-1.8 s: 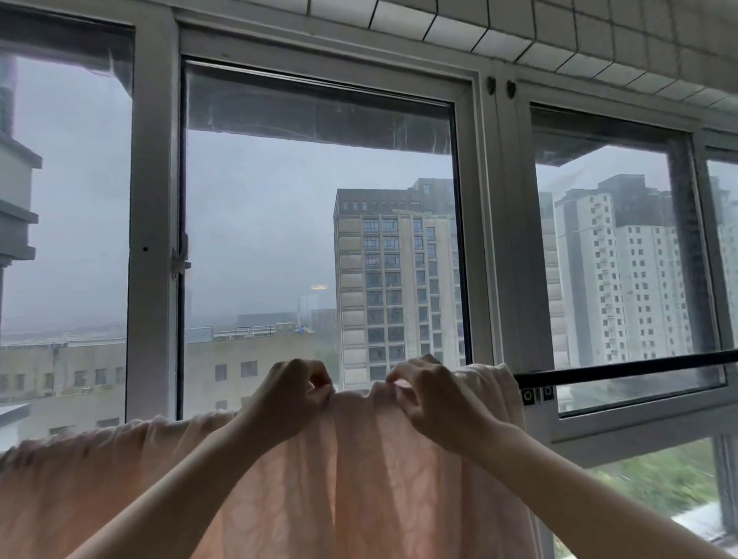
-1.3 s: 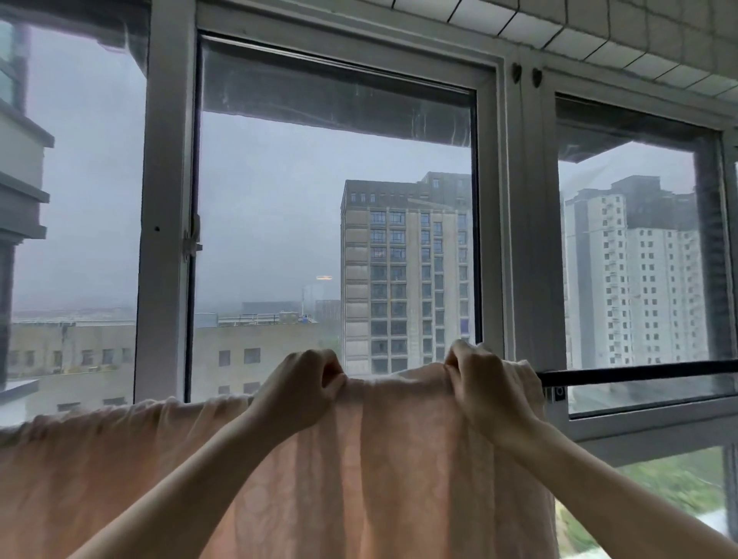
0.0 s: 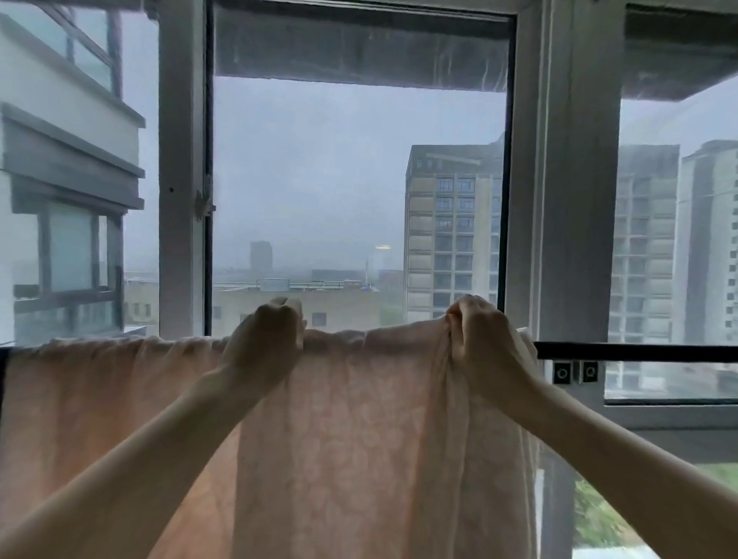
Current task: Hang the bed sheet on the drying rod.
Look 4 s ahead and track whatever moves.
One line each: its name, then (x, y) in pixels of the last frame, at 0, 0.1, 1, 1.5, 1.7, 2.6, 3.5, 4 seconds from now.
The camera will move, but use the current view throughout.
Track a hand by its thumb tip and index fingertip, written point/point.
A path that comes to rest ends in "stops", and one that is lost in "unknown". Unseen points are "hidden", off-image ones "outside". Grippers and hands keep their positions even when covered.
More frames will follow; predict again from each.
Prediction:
pink bed sheet with dark trim: (283, 444) (287, 452) (318, 454) (342, 448) (345, 443) (389, 438) (365, 449) (373, 449)
left hand: (301, 319)/(299, 327) (339, 326)/(344, 326) (394, 330)/(380, 334) (423, 334)/(421, 337) (420, 330)/(417, 334) (434, 341)/(430, 336) (404, 342)/(400, 344) (370, 324)/(377, 329)
right hand: (454, 318)/(449, 326) (450, 317)/(449, 327) (457, 345)/(462, 336) (457, 366)/(485, 332) (476, 347)/(473, 325) (478, 345)/(480, 340) (507, 345)/(502, 339) (559, 322)/(554, 327)

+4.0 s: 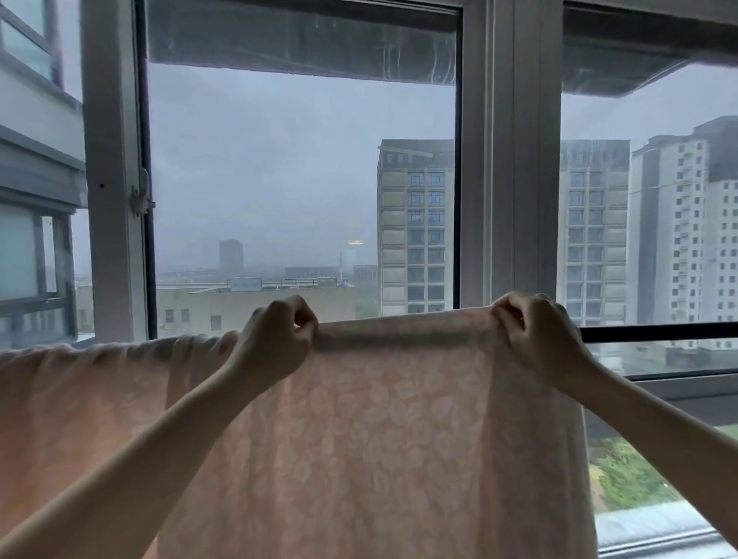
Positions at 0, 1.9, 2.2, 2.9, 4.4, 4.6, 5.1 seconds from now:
pink bed sheet with dark trim: (311, 449) (374, 459) (365, 476) (336, 478) (325, 483) (340, 481) (349, 468)
right hand: (495, 311)/(490, 316) (556, 343)/(545, 326) (570, 337)/(542, 328) (498, 301)/(487, 299) (435, 316)/(430, 313) (430, 360)/(424, 342) (477, 279)/(462, 291)

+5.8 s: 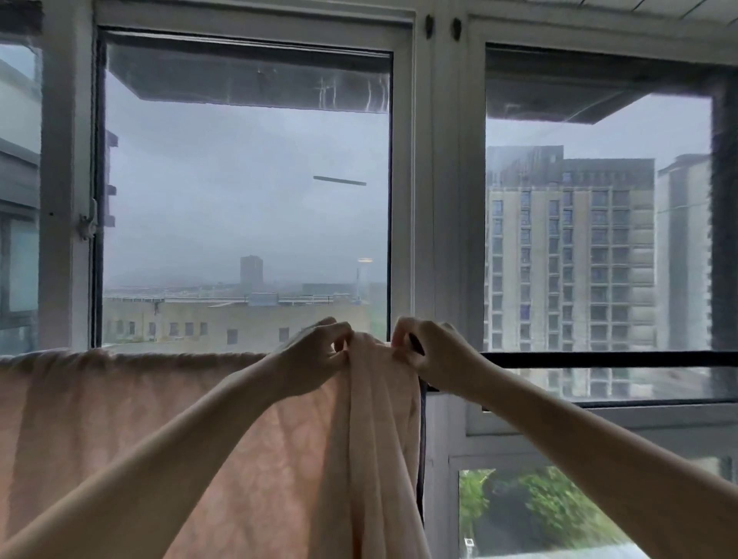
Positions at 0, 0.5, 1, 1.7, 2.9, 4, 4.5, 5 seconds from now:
pink bed sheet with dark trim: (265, 461) (283, 468) (269, 461) (284, 471) (275, 485) (303, 463) (350, 463) (378, 473)
left hand: (351, 351)/(353, 352) (346, 364)/(345, 362) (340, 360)/(337, 356) (308, 352)/(308, 357) (321, 361)/(320, 355) (355, 344)/(364, 339) (433, 353)/(423, 351) (393, 336)/(400, 345)
right hand: (394, 353)/(390, 349) (481, 333)/(483, 329) (394, 345)/(394, 350) (446, 348)/(443, 349) (377, 352)/(378, 356) (439, 345)/(433, 348) (464, 356)/(462, 348) (517, 330)/(520, 340)

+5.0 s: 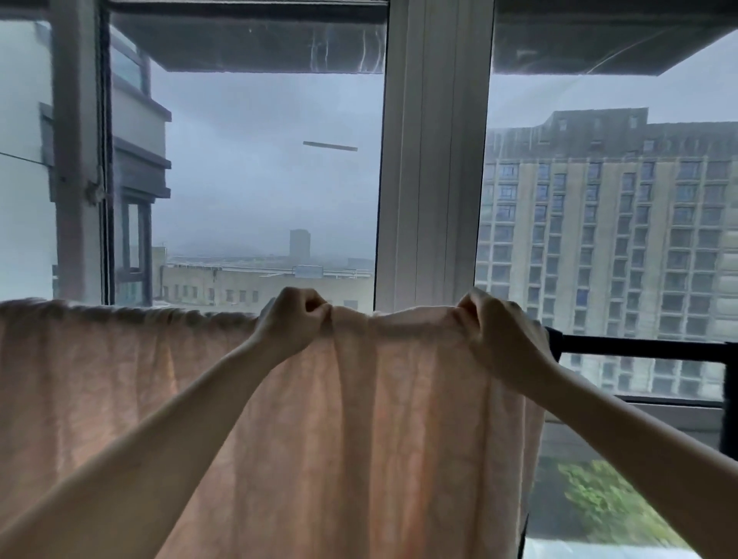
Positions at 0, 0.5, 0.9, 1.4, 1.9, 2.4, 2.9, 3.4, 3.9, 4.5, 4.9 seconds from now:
pink bed sheet with dark trim: (283, 436) (288, 443) (293, 439) (335, 441) (346, 431) (368, 421) (389, 424) (452, 437) (446, 427) (440, 423) (440, 423)
left hand: (328, 305)/(331, 314) (329, 307)/(332, 314) (333, 308)/(333, 317) (435, 328)/(437, 330) (433, 335)/(435, 324) (400, 316)/(400, 322) (418, 316)/(436, 297) (506, 323)/(499, 329) (473, 305)/(473, 311) (503, 327)/(499, 326) (509, 308)/(493, 307)
right hand: (456, 305)/(460, 316) (381, 329)/(389, 317) (455, 312)/(460, 317) (465, 321)/(464, 332) (537, 327)/(525, 334) (565, 317)/(560, 322) (583, 349)/(563, 334) (604, 332)/(586, 337) (585, 337)/(569, 333) (554, 339)/(557, 334) (625, 323)/(611, 331)

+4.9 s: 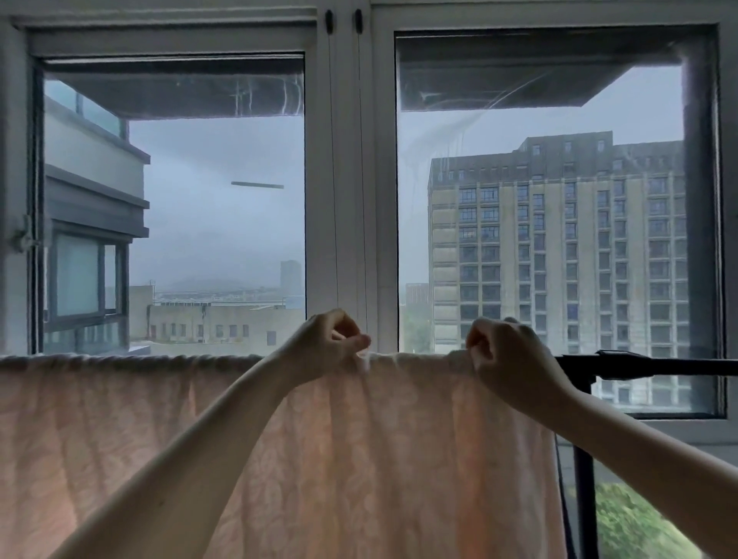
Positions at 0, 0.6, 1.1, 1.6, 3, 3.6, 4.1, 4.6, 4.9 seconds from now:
pink bed sheet with dark trim: (294, 459) (292, 459) (291, 460) (301, 459) (396, 495) (377, 501) (440, 486) (437, 491) (430, 489)
left hand: (372, 336)/(362, 335) (358, 342)/(355, 346) (348, 335)/(345, 339) (377, 357)/(372, 346) (481, 366)/(473, 363) (461, 336)/(463, 346) (534, 352)/(535, 346) (525, 349)/(522, 352) (513, 349)/(517, 351)
right hand: (479, 344)/(467, 353) (450, 343)/(453, 352) (420, 348)/(420, 350) (467, 347)/(452, 352) (534, 372)/(528, 363) (533, 319)/(530, 337) (604, 334)/(599, 337) (583, 345)/(578, 347) (651, 297)/(646, 295)

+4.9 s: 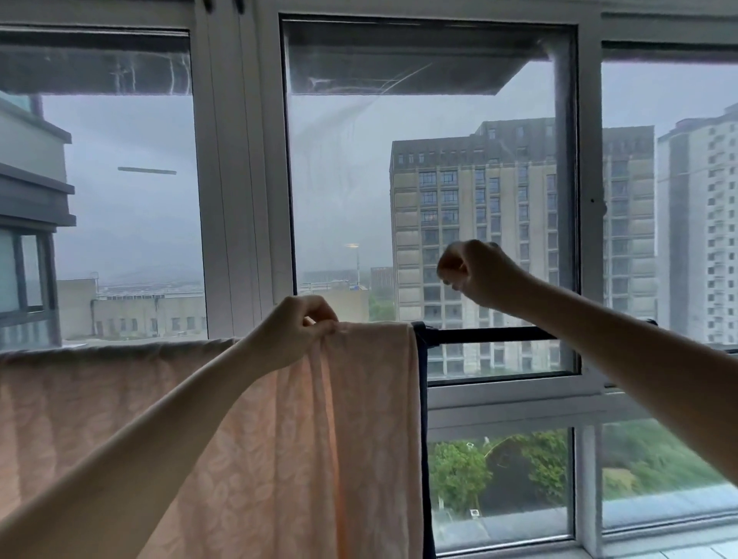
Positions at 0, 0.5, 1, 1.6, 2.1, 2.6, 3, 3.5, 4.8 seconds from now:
pink bed sheet with dark trim: (236, 452) (228, 450) (244, 444) (305, 432) (325, 427) (330, 424) (337, 425) (346, 432) (463, 438)
left hand: (334, 325)/(337, 326) (323, 340)/(340, 328) (341, 329)/(331, 325) (347, 323)/(357, 319) (358, 313)/(357, 319) (381, 329)/(383, 329) (349, 302)/(352, 309) (401, 322)/(397, 325) (461, 318)/(468, 319)
right hand: (444, 275)/(442, 273) (422, 343)/(394, 326) (424, 297)/(415, 302) (493, 327)/(475, 325) (495, 307)/(492, 309) (458, 325)/(455, 322) (518, 286)/(514, 289) (537, 313)/(524, 306) (581, 298)/(588, 316)

